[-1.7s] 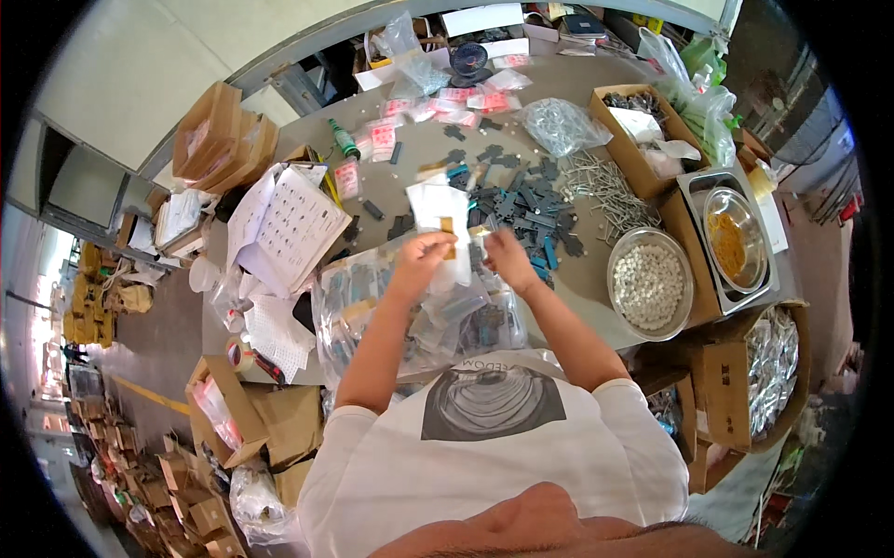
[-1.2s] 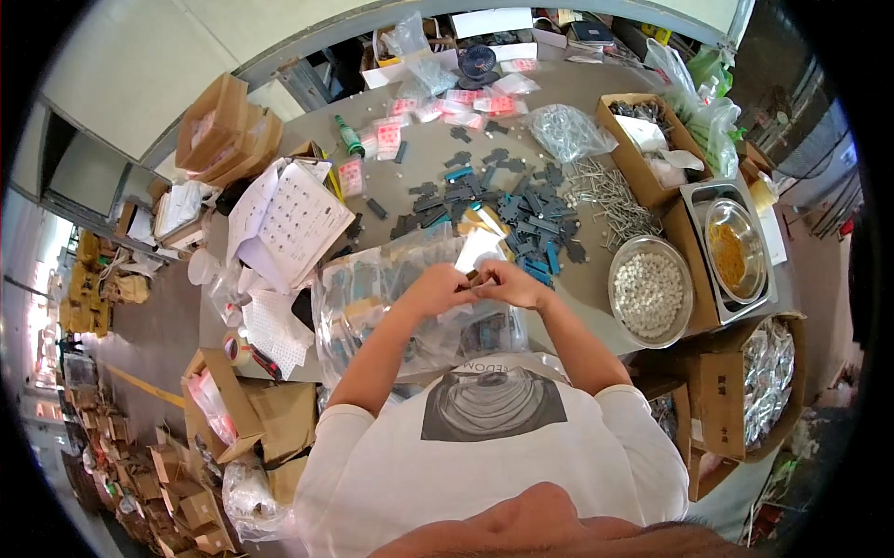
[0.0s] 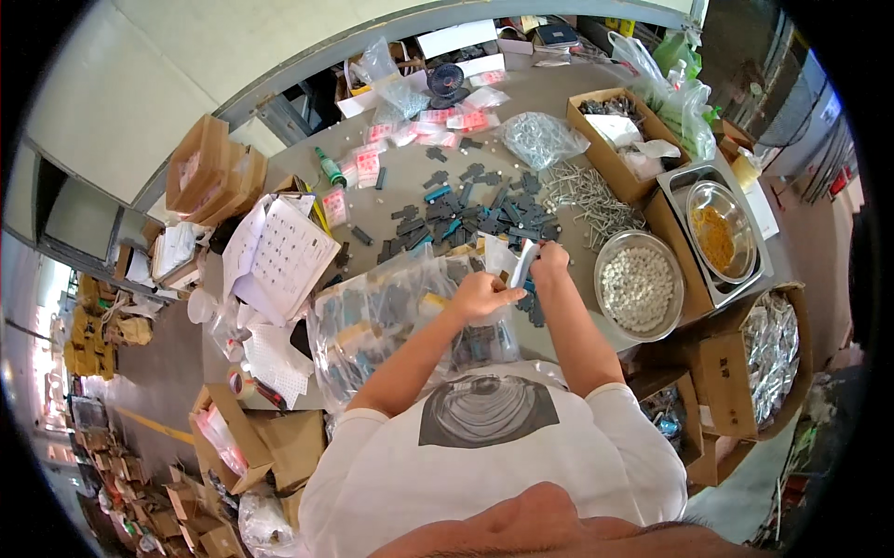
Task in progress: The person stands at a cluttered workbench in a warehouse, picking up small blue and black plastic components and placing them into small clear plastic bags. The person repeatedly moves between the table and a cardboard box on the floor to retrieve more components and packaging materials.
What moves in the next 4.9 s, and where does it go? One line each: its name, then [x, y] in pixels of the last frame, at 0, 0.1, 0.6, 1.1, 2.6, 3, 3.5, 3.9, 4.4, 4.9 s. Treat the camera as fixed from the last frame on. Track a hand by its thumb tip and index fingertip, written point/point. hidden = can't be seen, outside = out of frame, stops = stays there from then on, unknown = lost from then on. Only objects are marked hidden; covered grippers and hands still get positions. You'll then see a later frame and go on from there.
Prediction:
bunch of empty white pouches with gold headers: [497, 258] [502, 255] [466, 245] [428, 246] [493, 265] [470, 260] [433, 252] [476, 248] [489, 260] [469, 248]
small parts pouch with gold header: hidden hidden [441, 323] [432, 337] [512, 276] hidden hidden hidden hidden hidden
small parts pouch with gold header: hidden hidden hidden hidden hidden [447, 327] [444, 326] [472, 313] [505, 276] hidden
left hand: [518, 290]/[498, 298] [515, 291]/[497, 295] [463, 241]/[461, 238] [434, 264]/[434, 265] [504, 278]/[491, 290] [470, 255]/[467, 258] [428, 266]/[442, 234] [480, 293]/[462, 296] [504, 268]/[488, 284] [467, 244]/[465, 247]
right hand: [546, 241]/[542, 238] [546, 237]/[541, 235] [471, 286]/[469, 288] [437, 310]/[435, 298] [542, 240]/[532, 237] [520, 254]/[518, 261] [459, 296]/[463, 288] [483, 272]/[484, 272] [532, 242]/[528, 243] [508, 263]/[501, 270]

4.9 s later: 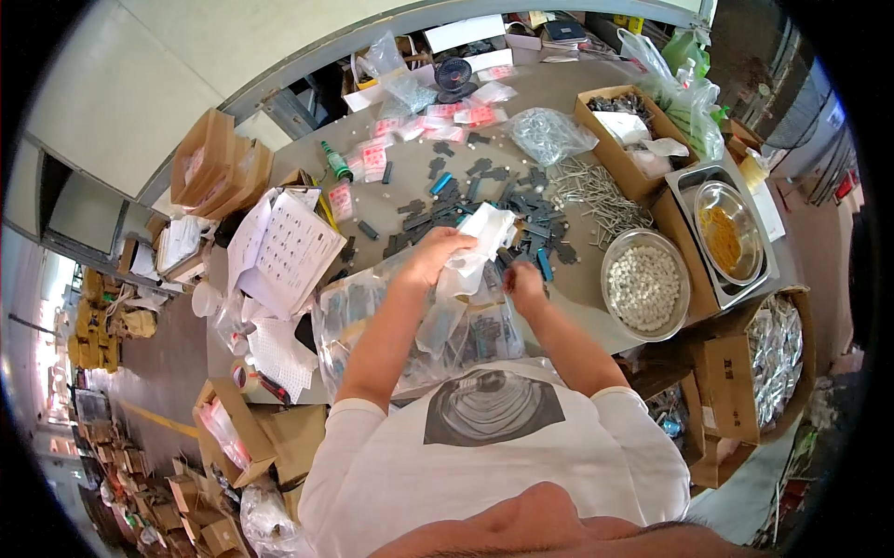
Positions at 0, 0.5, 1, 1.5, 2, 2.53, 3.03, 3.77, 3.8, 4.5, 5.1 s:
bunch of empty white pouches with gold headers: [476, 244] [463, 240] [454, 248] [498, 236] [500, 252] [493, 244] [475, 230] [380, 316] [367, 332] outside hidden
small parts pouch with gold header: [440, 324] [436, 325] [468, 286] [489, 303] [517, 258] hidden hidden hidden hidden hidden hidden
left hand: [474, 240]/[472, 243] [459, 246]/[452, 238] [463, 283]/[446, 286] [499, 276]/[485, 281] [514, 273]/[500, 280] [486, 226]/[493, 229] [469, 227]/[475, 227] [420, 344]/[416, 365] [407, 358]/[406, 378] outside [266, 509]/[268, 510]
right hand: [515, 260]/[508, 267] [442, 306]/[429, 290] [487, 283]/[489, 278] [501, 258]/[499, 262] [549, 232]/[539, 233] [530, 360]/[525, 348] [550, 297]/[555, 292] [537, 296]/[536, 291] [530, 300]/[529, 295] [399, 364]/[397, 359] [374, 418]/[375, 414]

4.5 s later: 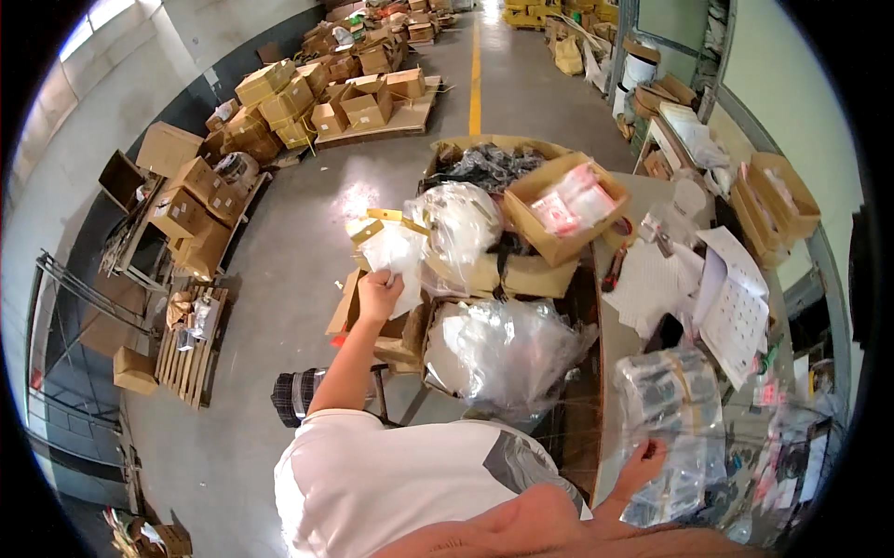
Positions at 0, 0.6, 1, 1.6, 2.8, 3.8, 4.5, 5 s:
large clear bag of packets: [673, 432] [673, 432] [673, 432] [673, 432] [664, 437] [665, 436] [686, 448] [675, 436]
clear bag of discarded wrappers: [458, 227] [447, 219] [455, 234] [451, 226] [488, 251] stops
stack of filled parts packets: hidden hidden hidden hidden hidden hidden [695, 548] [665, 534]
left hand: [401, 285]/[390, 294] [450, 211]/[447, 211] [478, 241]/[480, 232] [419, 235]/[421, 221] [649, 413]/[653, 404] [649, 413]/[662, 409] [673, 499]/[695, 491] [669, 500]/[655, 517]
right hand: [648, 441]/[651, 438] [602, 408]/[605, 409] [589, 431]/[594, 431] [590, 405]/[593, 405] [674, 451]/[683, 448] [654, 438]/[656, 431] [676, 543]/outside [652, 541]/[663, 542]

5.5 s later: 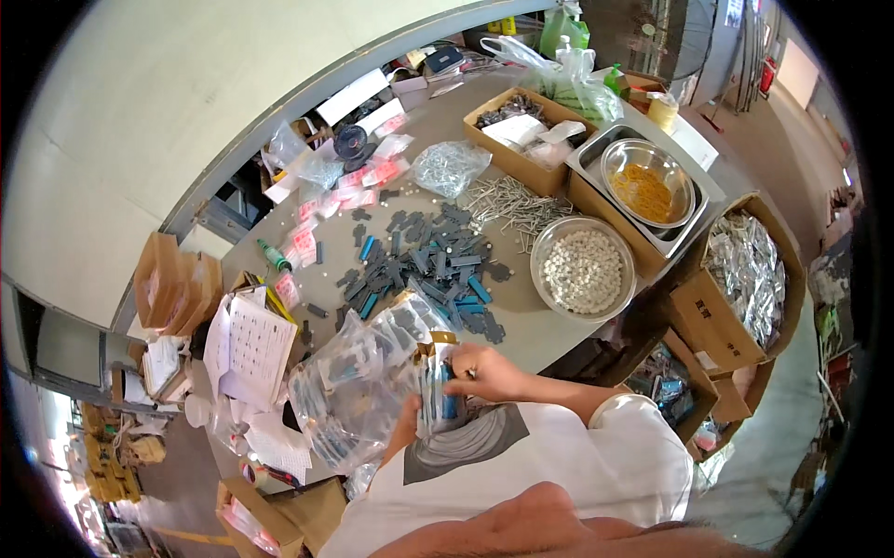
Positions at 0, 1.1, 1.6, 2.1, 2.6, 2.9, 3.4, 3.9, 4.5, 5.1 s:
stack of filled parts packets: [439, 382] [459, 373] [412, 352] [403, 366] [363, 378] stops
small parts pouch with gold header: hidden hidden hidden [432, 330] [424, 335] [451, 305] [430, 302] [446, 295] [423, 298] [431, 292]
small parts pouch with gold header: hidden hidden hidden hidden hidden hidden hidden [433, 349] [436, 340] [460, 287]
left hand: [403, 382]/[444, 372] [456, 400]/[434, 350] [405, 366]/[392, 334] [428, 359]/[406, 329] [420, 329]/[410, 335] [439, 313]/[431, 322] [418, 300]/[406, 282] [441, 333]/[428, 332] [428, 332]/[420, 334] [448, 303]/[448, 311]
right hand: [447, 387]/[474, 372] [468, 302]/[472, 321] [650, 185]/[668, 181] [429, 313]/[432, 309] [419, 315]/[422, 315] [452, 279]/[453, 286] [457, 273]/[456, 279] [449, 322]/[452, 321] [432, 315]/[437, 322] [492, 256]/[482, 256]

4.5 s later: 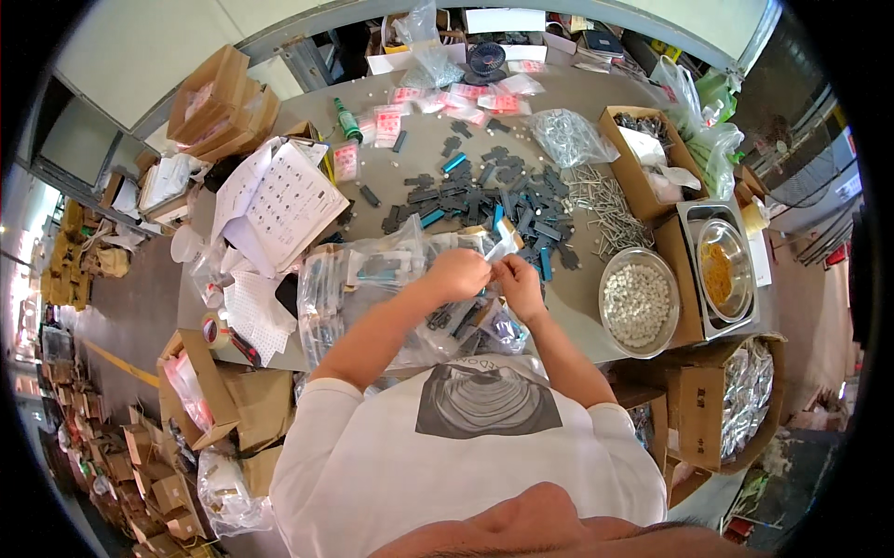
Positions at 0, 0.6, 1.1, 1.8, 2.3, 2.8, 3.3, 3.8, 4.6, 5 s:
small parts pouch with gold header: [500, 244] [506, 242] [498, 232] [493, 248] [510, 248] [485, 227] [465, 214] [506, 232] [496, 242] [476, 225]
small parts pouch with gold header: [489, 290] [530, 252] hidden hidden hidden hidden hidden hidden hidden hidden
small parts pouch with gold header: [506, 329] [506, 329] [537, 322] [548, 271] [554, 251] hidden hidden hidden hidden hidden
small parts pouch with gold header: hidden hidden hidden hidden hidden [450, 290] [450, 294] [486, 283] [511, 234] hidden
left hand: [488, 280]/[477, 277] [517, 261]/[510, 269] [493, 238]/[499, 240] [525, 283]/[509, 285] [525, 265]/[506, 278] [475, 229]/[472, 229] [474, 257]/[444, 259] [503, 266]/[484, 266] [495, 233]/[492, 245] [473, 236]/[471, 235]
right hand: [498, 264]/[497, 273] [568, 240]/[561, 236] [530, 297]/[534, 289] [530, 262]/[534, 264] [558, 240]/[552, 236] [459, 282]/[465, 269] [473, 272]/[475, 263] [509, 248]/[512, 246] [524, 242]/[520, 247] [484, 290]/[487, 284]

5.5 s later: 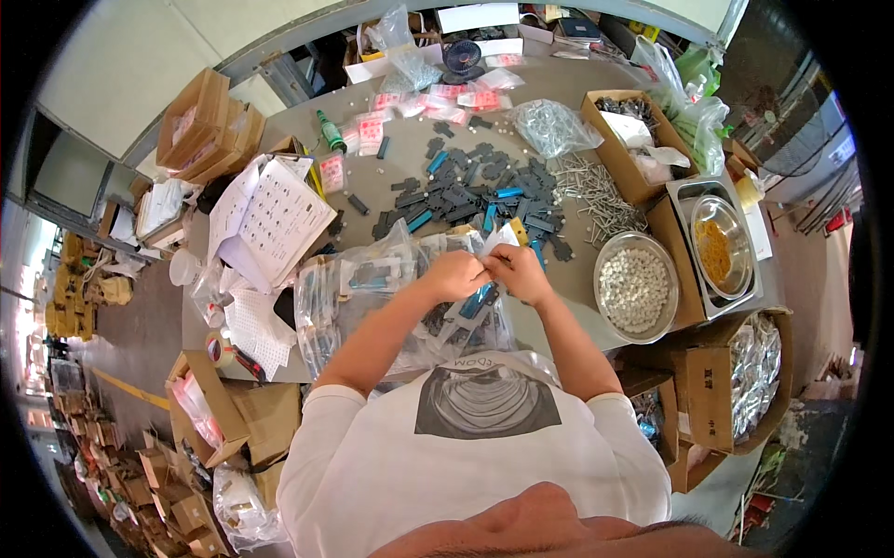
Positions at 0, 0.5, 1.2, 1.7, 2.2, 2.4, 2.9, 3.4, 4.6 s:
small parts pouch with gold header: [503, 237] [491, 213] [482, 245] [482, 225] [443, 204] [451, 226] [466, 228] [479, 228] [478, 211]
small parts pouch with gold header: [478, 297] [499, 264] [502, 235] hidden hidden hidden hidden hidden hidden
small parts pouch with gold header: hidden hidden hidden hidden [433, 291] [451, 294] [458, 292] [465, 284] [473, 281]
left hand: [490, 277]/[472, 279] [499, 250]/[485, 259] [483, 241]/[486, 250] [470, 223]/[475, 225] [443, 243]/[444, 240] [456, 274]/[434, 267] [465, 284]/[449, 277] [472, 277]/[463, 274] [487, 264]/[482, 260]
right hand: [490, 260]/[494, 261] [523, 226]/[516, 230] [530, 229]/[522, 230] [524, 233]/[514, 241] [461, 285]/[463, 276] [471, 278]/[471, 274] [481, 266]/[484, 260] [480, 255]/[486, 260] [487, 256]/[494, 255]

